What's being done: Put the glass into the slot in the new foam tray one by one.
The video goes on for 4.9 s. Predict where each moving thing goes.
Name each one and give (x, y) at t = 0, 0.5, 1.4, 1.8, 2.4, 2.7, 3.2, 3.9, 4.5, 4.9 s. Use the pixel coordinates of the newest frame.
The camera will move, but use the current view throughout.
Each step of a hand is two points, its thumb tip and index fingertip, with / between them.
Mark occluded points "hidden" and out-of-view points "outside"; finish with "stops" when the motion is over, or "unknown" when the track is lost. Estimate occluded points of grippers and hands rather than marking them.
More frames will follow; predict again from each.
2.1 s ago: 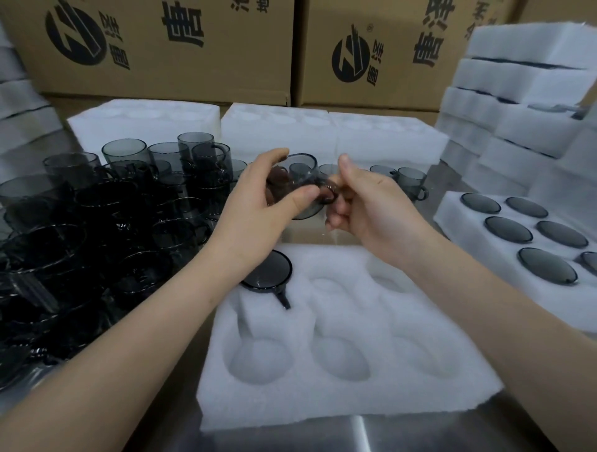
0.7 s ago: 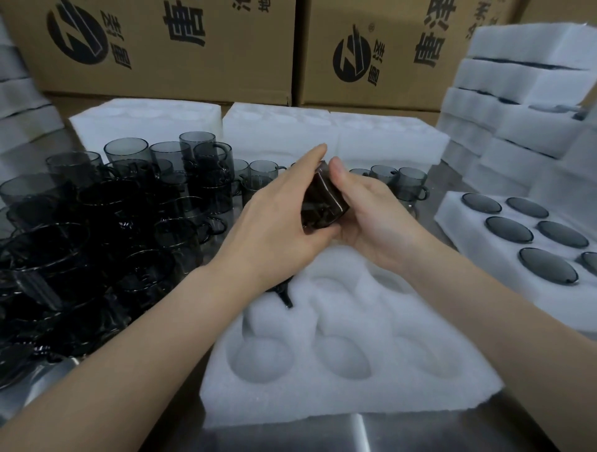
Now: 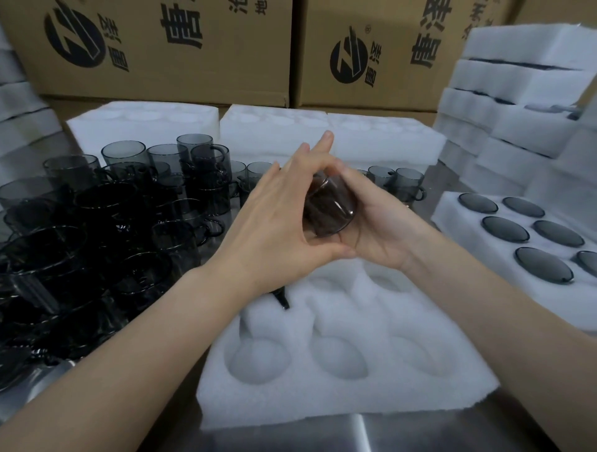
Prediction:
smoky grey glass mug: (328, 203) (315, 207) (299, 187) (313, 202) (304, 192) (323, 203) (303, 201) (318, 204) (340, 254) (342, 263)
left hand: (358, 251)/(345, 162) (334, 229)/(315, 145) (339, 219)/(285, 164) (346, 241)/(321, 175) (337, 215)/(314, 182) (351, 239)/(333, 172) (304, 232)/(306, 175) (351, 228)/(339, 172) (347, 282)/(380, 224) (338, 290)/(371, 256)
right hand: (325, 165)/(291, 177) (313, 180)/(293, 188) (317, 178)/(292, 171) (309, 185)/(324, 190) (316, 193)/(308, 180) (333, 158)/(333, 187) (322, 184)/(310, 182) (332, 160)/(352, 202) (352, 160)/(354, 185) (350, 163)/(353, 186)

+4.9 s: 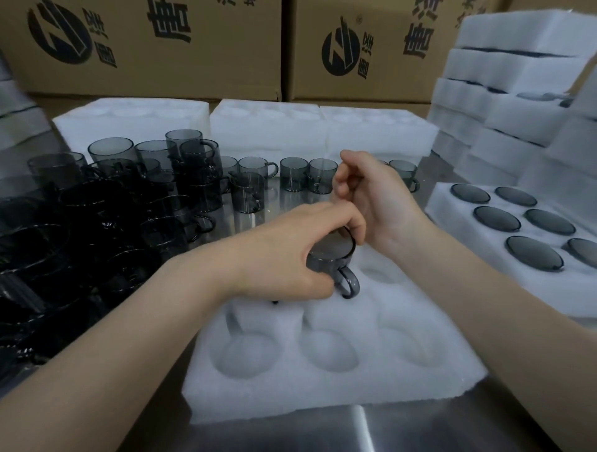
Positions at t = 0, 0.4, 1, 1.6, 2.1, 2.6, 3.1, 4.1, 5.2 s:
smoky grey glass mug: (330, 255) (331, 261) (328, 266) (325, 265) (312, 262) stops
smoky grey glass mug: (403, 175) (403, 175) (398, 175) (397, 180) (369, 172) (300, 172) (310, 191) (311, 183) (303, 183)
left hand: (327, 282)/(360, 248) (341, 282)/(361, 253) (367, 281)/(358, 228) (355, 285)/(353, 225) (309, 237)/(323, 229) (327, 205)/(289, 154) (328, 219)/(323, 174) (327, 211)/(312, 173) (319, 207)/(314, 167)
right hand: (339, 155)/(342, 178) (331, 164)/(334, 186) (398, 179)/(399, 165) (412, 186)/(413, 181) (370, 182)/(371, 185) (301, 170)/(314, 139) (293, 167)/(332, 174) (337, 149)/(327, 171) (322, 175)/(309, 159)

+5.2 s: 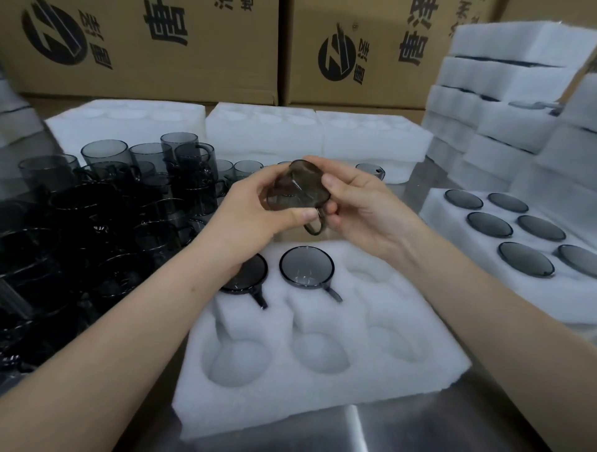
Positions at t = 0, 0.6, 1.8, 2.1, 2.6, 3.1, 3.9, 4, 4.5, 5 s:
smoky grey glass mug: (298, 188) (298, 189) (283, 185) (289, 185) (304, 190) (310, 189) (310, 183) (315, 180) (321, 191) (320, 189)
left hand: (314, 212)/(310, 172) (318, 215)/(302, 172) (300, 178)/(297, 178) (303, 185)/(291, 161) (310, 192)/(308, 157) (333, 220)/(313, 166) (313, 219)/(309, 154) (313, 218)/(307, 149) (331, 231)/(323, 171) (339, 218)/(318, 135)
right hand: (318, 180)/(304, 164) (324, 160)/(320, 173) (316, 167)/(323, 203) (324, 155)/(320, 193) (317, 161)/(295, 183) (326, 157)/(300, 174) (333, 153)/(297, 167) (334, 150)/(288, 172) (325, 165)/(302, 171) (330, 158)/(296, 174)

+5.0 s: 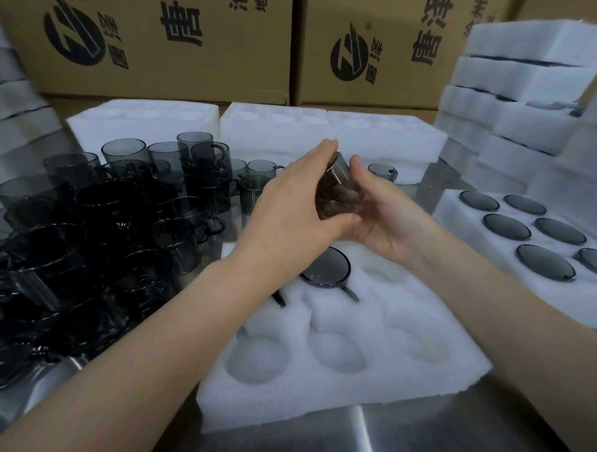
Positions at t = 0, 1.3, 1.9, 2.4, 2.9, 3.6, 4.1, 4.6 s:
smoky grey glass mug: (337, 188) (342, 194) (389, 244) (388, 253) (381, 265) stops
smoky grey glass mug: (357, 181) (357, 181) (357, 181) (357, 181) (357, 181) (355, 183) (333, 183) (299, 190)
left hand: (356, 218)/(336, 134) (330, 224)/(348, 180) (307, 184)/(313, 194) (321, 207)/(328, 215) (298, 184)/(308, 190) (326, 219)/(329, 230) (324, 208)/(301, 169) (329, 218)/(310, 175)
right hand: (347, 158)/(314, 173) (348, 146)/(305, 184) (405, 269)/(369, 237) (355, 271)/(336, 236) (310, 237)/(307, 240) (364, 199)/(363, 177) (336, 182)/(349, 180) (306, 201)/(299, 168)

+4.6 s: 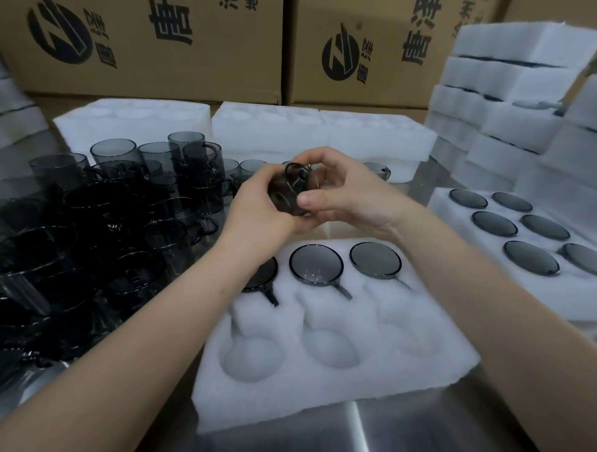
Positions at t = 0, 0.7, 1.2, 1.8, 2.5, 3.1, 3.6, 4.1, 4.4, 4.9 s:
smoky grey glass mug: (292, 190) (268, 174) (300, 188) (307, 186) (314, 185) (292, 185) (286, 179) (296, 175) (301, 179) (317, 177)
left hand: (322, 218)/(303, 175) (300, 189)/(269, 165) (333, 210)/(307, 173) (331, 220)/(317, 168) (344, 219)/(318, 157) (316, 199)/(284, 145) (287, 160)/(298, 169) (307, 182)/(281, 148) (313, 198)/(299, 151) (318, 196)/(316, 160)
right hand: (299, 201)/(291, 169) (326, 167)/(314, 172) (308, 168)/(307, 143) (325, 165)/(306, 155) (330, 154)/(309, 171) (314, 176)/(322, 198) (313, 175)/(301, 180) (335, 148)/(320, 160) (317, 174)/(308, 153) (340, 160)/(321, 154)

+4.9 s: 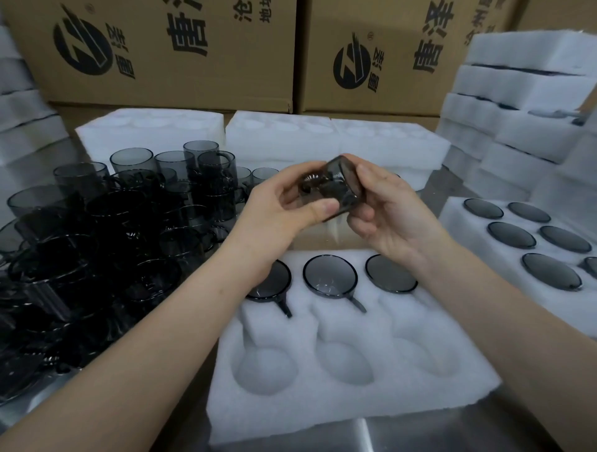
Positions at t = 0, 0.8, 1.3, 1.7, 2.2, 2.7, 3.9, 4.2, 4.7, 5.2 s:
smoky grey glass mug: (331, 187) (327, 193) (322, 201) (335, 204) (351, 203) (346, 212) (356, 221) (346, 207) (344, 208) (326, 197)
left hand: (332, 206)/(331, 170) (329, 214)/(318, 160) (344, 227)/(328, 158) (349, 229)/(338, 157) (366, 240)/(358, 150) (343, 234)/(357, 155) (355, 246)/(371, 149) (361, 241)/(338, 133) (371, 236)/(346, 148) (366, 226)/(344, 150)
right hand: (354, 170)/(335, 164) (346, 159)/(347, 179) (315, 189)/(310, 181) (339, 167)/(314, 187) (355, 153)/(317, 170) (347, 164)/(322, 182) (338, 170)/(318, 179) (343, 169)/(309, 179) (350, 161)/(320, 182) (342, 168)/(321, 185)

